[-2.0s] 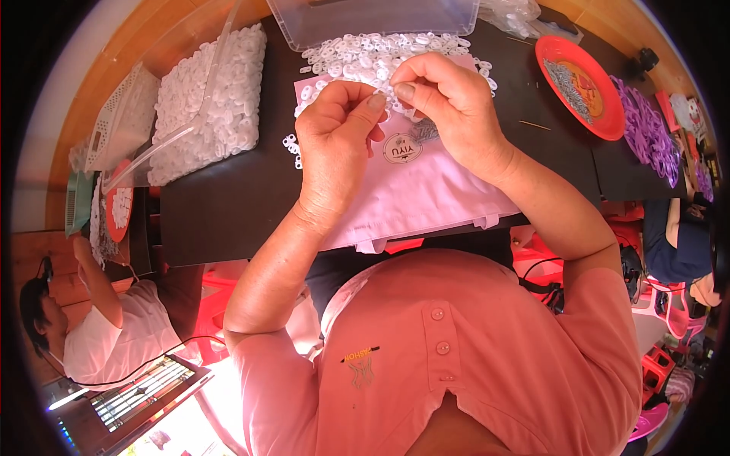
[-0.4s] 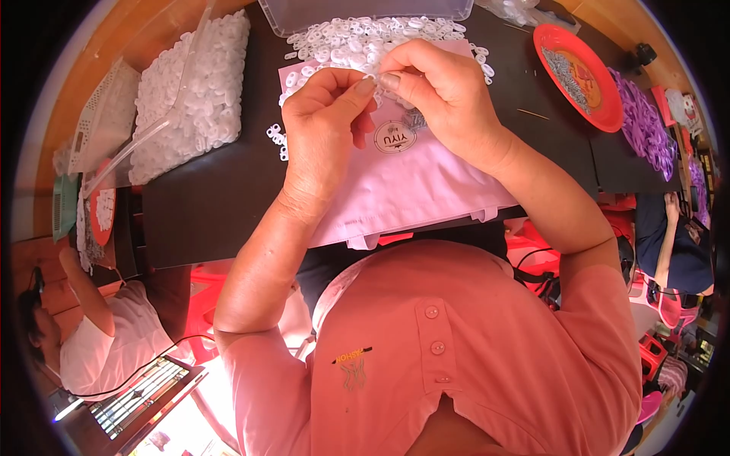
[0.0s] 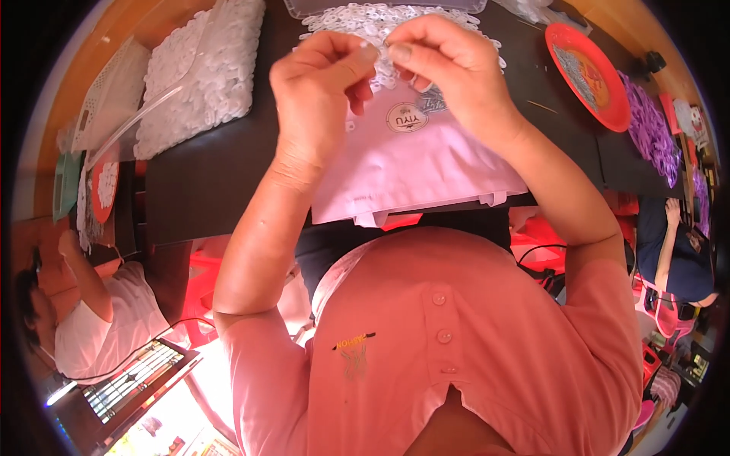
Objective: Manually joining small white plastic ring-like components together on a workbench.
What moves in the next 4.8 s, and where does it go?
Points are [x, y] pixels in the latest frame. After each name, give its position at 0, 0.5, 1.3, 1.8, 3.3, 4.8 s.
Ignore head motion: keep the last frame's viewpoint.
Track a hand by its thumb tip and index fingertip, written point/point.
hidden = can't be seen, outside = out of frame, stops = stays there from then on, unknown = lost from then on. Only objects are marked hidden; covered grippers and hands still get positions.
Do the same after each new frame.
small white plastic oval piece: hidden [349, 99] [341, 89] [352, 84] [384, 42] [382, 71]
tiny metal clip: hidden [370, 172] [290, 64] hidden [365, 57] [383, 69]
left hand: [366, 49]/[364, 55] [368, 178]/[361, 175] [287, 71]/[302, 68] [312, 28]/[335, 26] [366, 60]/[369, 64] [402, 83]/[378, 59]
right hand: [399, 58]/[396, 54] [355, 96]/[346, 94] [348, 96]/[339, 83] [357, 91]/[347, 80] [394, 42]/[387, 39] [396, 62]/[396, 81]

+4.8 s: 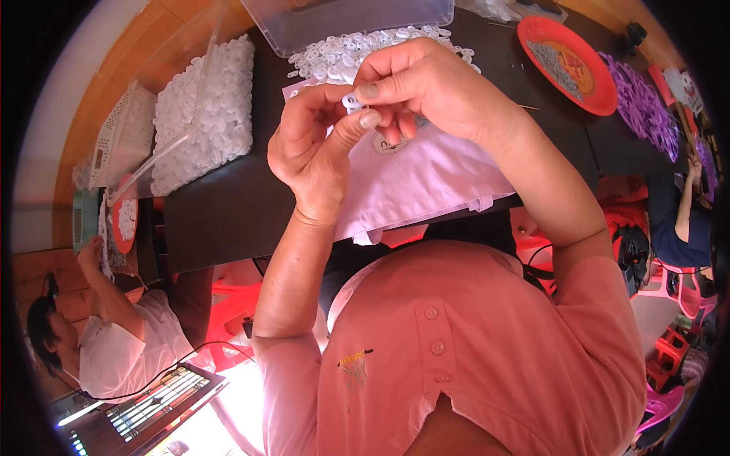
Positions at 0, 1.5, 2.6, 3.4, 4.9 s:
left hand: [372, 109]/[348, 92] [354, 127]/[356, 116] [385, 139]/[389, 133] [396, 135]/[399, 127] [391, 107]/[397, 115]
right hand: [359, 93]/[365, 109] [401, 96]/[405, 107] [414, 116]/[422, 121] [412, 92]/[410, 95] [407, 109]/[402, 107]

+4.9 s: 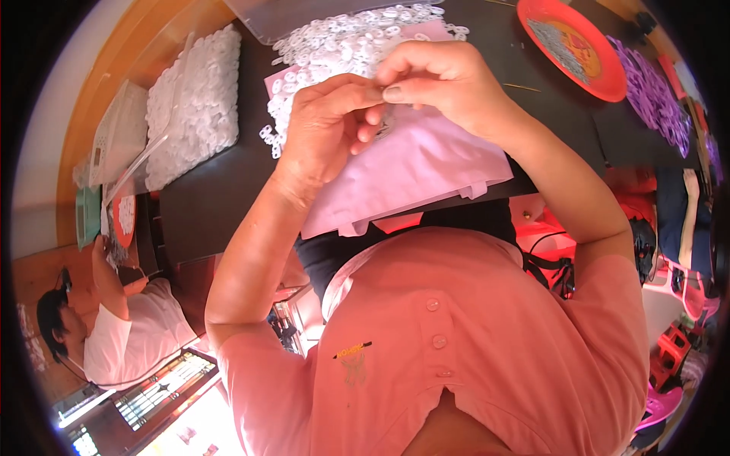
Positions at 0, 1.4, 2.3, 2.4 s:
left hand: [374, 91]/[381, 98] [280, 124]/[278, 122] [393, 87]/[370, 71] [392, 88]/[370, 73]
right hand: [391, 92]/[386, 90] [368, 106]/[365, 102] [400, 38]/[389, 37] [400, 39]/[390, 38]

